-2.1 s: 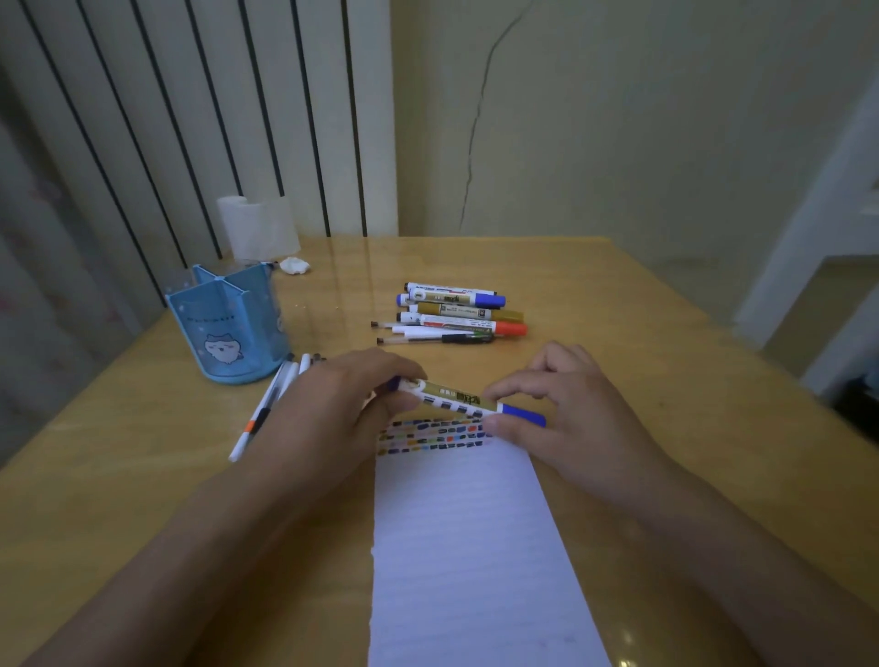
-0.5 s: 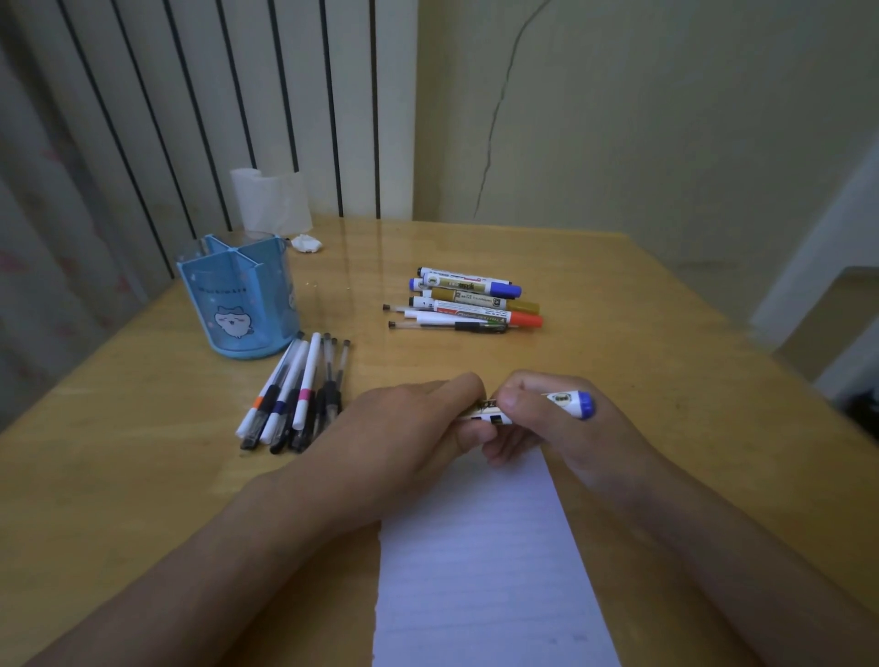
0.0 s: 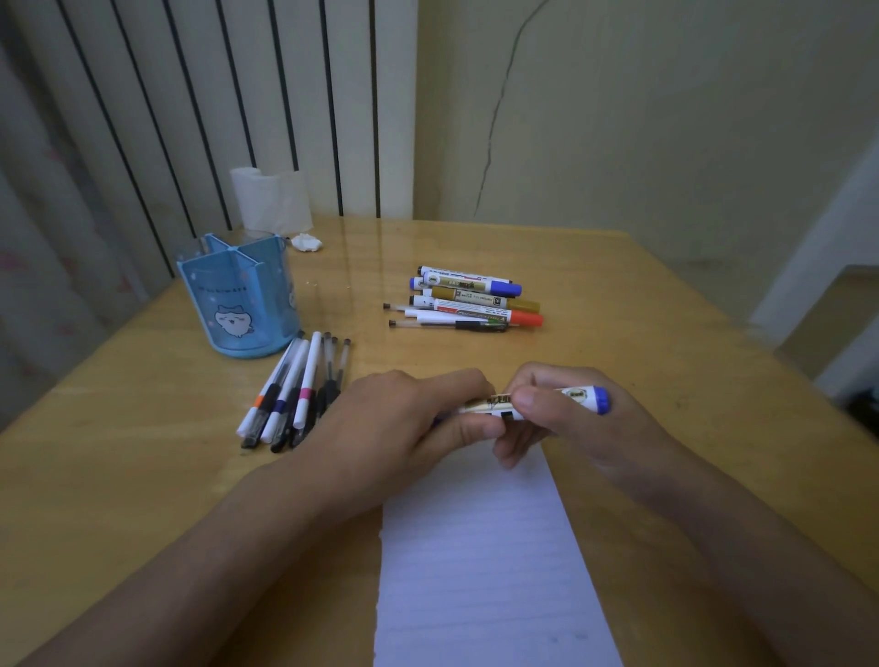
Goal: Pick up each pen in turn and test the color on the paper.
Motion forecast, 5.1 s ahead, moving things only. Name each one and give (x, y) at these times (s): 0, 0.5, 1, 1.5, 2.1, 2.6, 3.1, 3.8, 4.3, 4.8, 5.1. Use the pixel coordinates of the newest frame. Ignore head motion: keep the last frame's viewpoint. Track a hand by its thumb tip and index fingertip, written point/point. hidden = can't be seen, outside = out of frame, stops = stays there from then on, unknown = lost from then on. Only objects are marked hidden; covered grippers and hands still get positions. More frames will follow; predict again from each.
blue-capped whiteboard marker: (522, 404) (574, 363) (574, 373) (566, 381) (562, 383) (563, 383) (562, 382) (562, 382) (570, 373) (561, 373) (546, 372)
left hand: (504, 419)/(482, 417) (453, 469)/(453, 396) (450, 475)/(448, 403) (452, 477)/(448, 403) (450, 477)/(446, 405) (450, 476)/(447, 405) (450, 476)/(447, 405) (451, 476)/(450, 403) (453, 465)/(452, 391) (387, 380)/(433, 340) (403, 392)/(450, 350)
right hand: (507, 391)/(501, 425) (569, 339)/(530, 354) (532, 377)/(526, 397) (520, 407)/(531, 412) (519, 409)/(527, 415) (523, 408)/(528, 412) (521, 406)/(529, 412) (519, 406)/(528, 412) (523, 391)/(527, 393) (529, 377)/(538, 378) (537, 362)/(520, 365)

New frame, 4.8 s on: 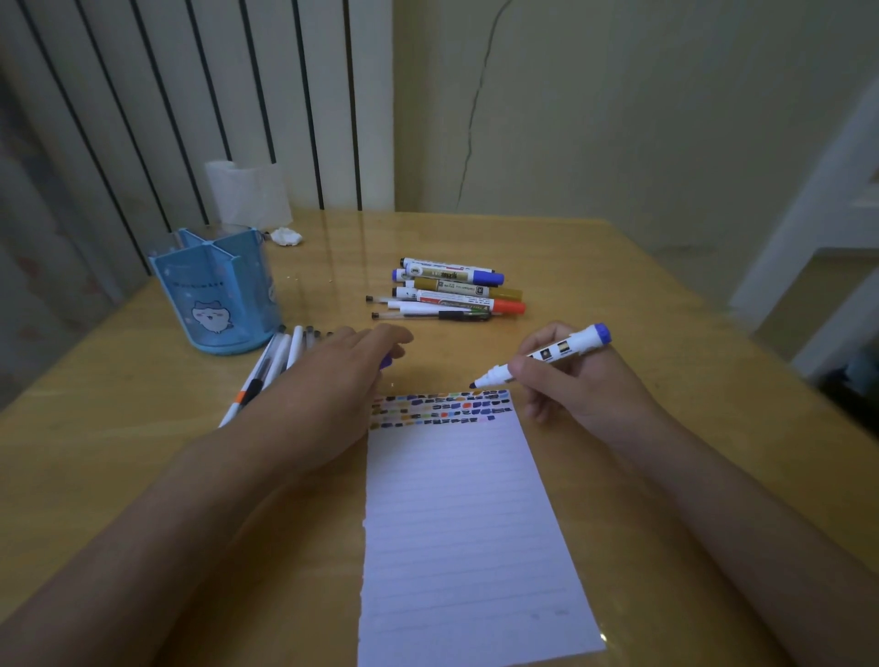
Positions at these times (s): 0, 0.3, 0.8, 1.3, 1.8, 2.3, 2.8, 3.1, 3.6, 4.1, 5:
blue-capped whiteboard marker: (541, 358) (526, 357) (503, 365) (470, 378) (475, 376) (466, 391) (297, 312) (288, 333) (290, 319) (275, 342) (275, 342)
left hand: (370, 370)/(416, 329) (387, 382)/(432, 339) (412, 398)/(435, 369) (425, 387)/(447, 347) (427, 391)/(439, 366) (471, 412)/(461, 392) (302, 313)/(319, 294) (286, 334)/(300, 327) (335, 361)/(314, 324) (382, 364)/(388, 339) (396, 465)/(405, 386)
right hand: (511, 363)/(520, 364) (519, 348)/(502, 352) (500, 363)/(507, 359) (493, 392)/(489, 372) (490, 389)/(487, 369) (459, 396)/(463, 391) (515, 365)/(494, 363) (521, 365)/(496, 367) (524, 367)/(498, 371) (521, 367)/(501, 351) (470, 331)/(453, 303)

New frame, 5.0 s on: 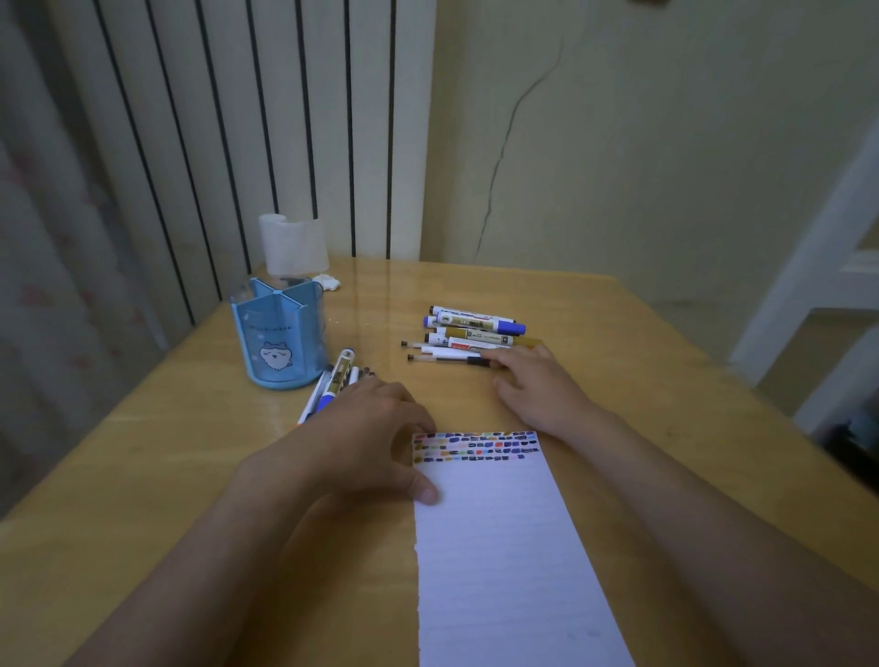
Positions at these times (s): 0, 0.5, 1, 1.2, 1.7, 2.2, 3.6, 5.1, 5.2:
black gel pen with clear barrel: (456, 359) (457, 359) (472, 384) (482, 377) (538, 382) (546, 421) (588, 398) (582, 406) (582, 408)
left hand: (440, 496)/(443, 424) (441, 497)/(444, 424) (439, 496)/(444, 427) (447, 486)/(444, 427) (487, 439)/(485, 400) (483, 426)/(493, 422) (475, 496)/(474, 420) (482, 498)/(489, 434) (484, 496)/(488, 433)
right hand: (498, 376)/(481, 350) (501, 376)/(483, 356) (492, 386)/(488, 380) (512, 394)/(508, 388) (528, 414)/(520, 399) (508, 403)/(510, 420) (542, 420)/(536, 426) (533, 439)/(537, 443) (534, 438)/(536, 443)

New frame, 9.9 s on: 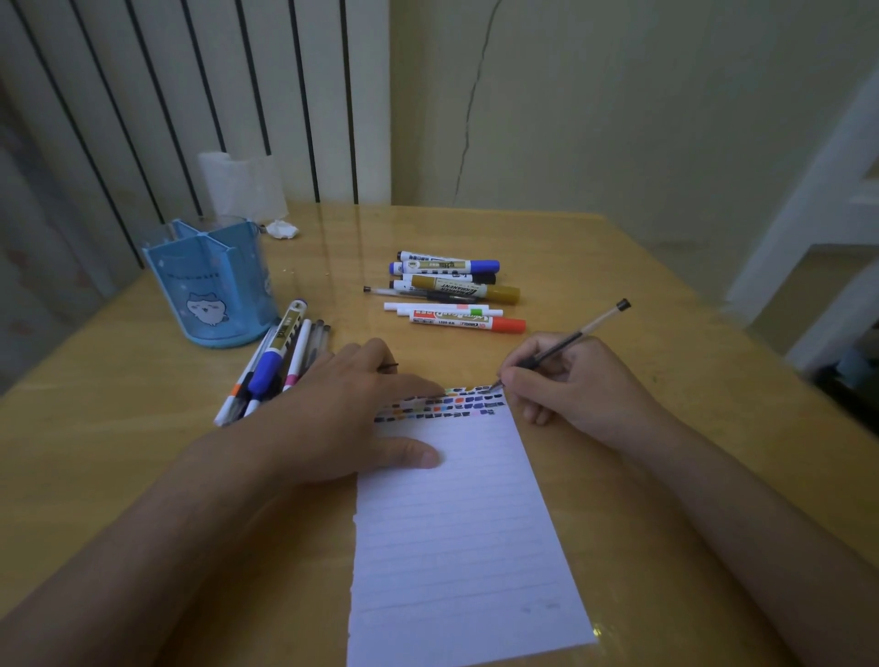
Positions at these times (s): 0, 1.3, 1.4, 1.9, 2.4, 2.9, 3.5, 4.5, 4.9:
black gel pen with clear barrel: (562, 345) (513, 354) (515, 353) (493, 360) (482, 361) (397, 348) (308, 363) hidden hidden
red-capped whiteboard marker: (467, 320) (467, 320) (467, 320) (467, 320) (467, 320) (467, 320) (467, 320) (457, 347) (475, 360)
left hand: (443, 454)/(456, 377) (409, 364)/(433, 356) (411, 363)/(435, 357) (413, 364)/(441, 351) (403, 366)/(442, 354) (399, 355)/(417, 323) (320, 346)/(315, 356) (411, 406)/(405, 365) (424, 443)/(425, 375)
right hand: (506, 374)/(506, 381) (505, 350)/(495, 354) (507, 348)/(494, 353) (500, 357)/(496, 355) (500, 361)/(497, 365) (495, 320)/(494, 305) (510, 356)/(501, 317) (504, 363)/(489, 338) (502, 365)/(488, 351)

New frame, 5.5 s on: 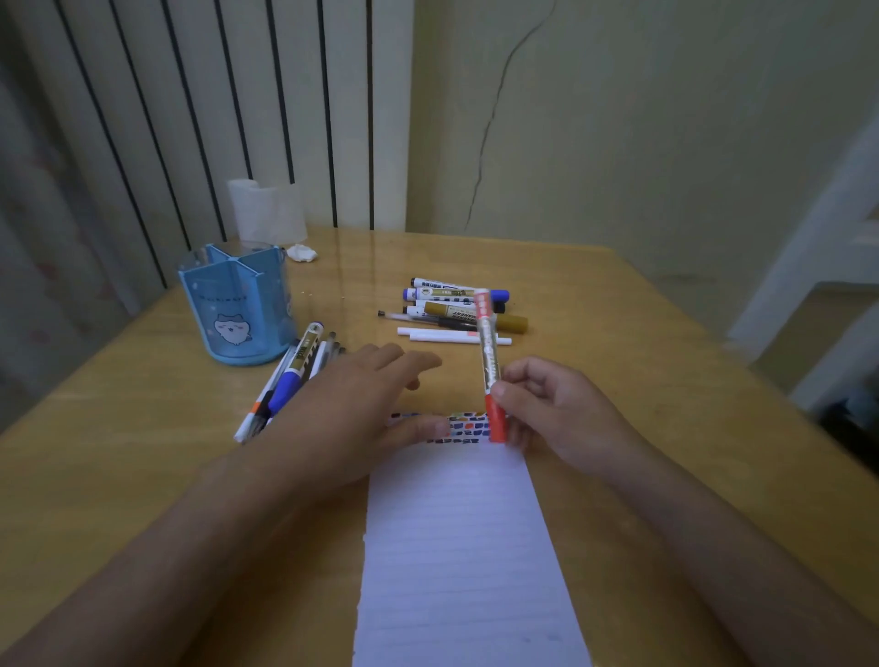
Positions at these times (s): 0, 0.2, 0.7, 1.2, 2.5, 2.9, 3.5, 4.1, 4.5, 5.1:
red-capped whiteboard marker: (489, 366) (505, 383) (504, 403) (504, 409) (563, 386) stops
left hand: (453, 421)/(454, 355) (481, 442)/(474, 388) (483, 425)/(475, 422) (493, 424)/(473, 426) (444, 478)/(437, 403) stops
right hand: (489, 388)/(489, 393) (465, 417)/(476, 402) (482, 384)/(482, 430) (478, 392)/(482, 435) (514, 391)/(514, 390) (518, 397)/(522, 405) (522, 402)/(522, 413) stops

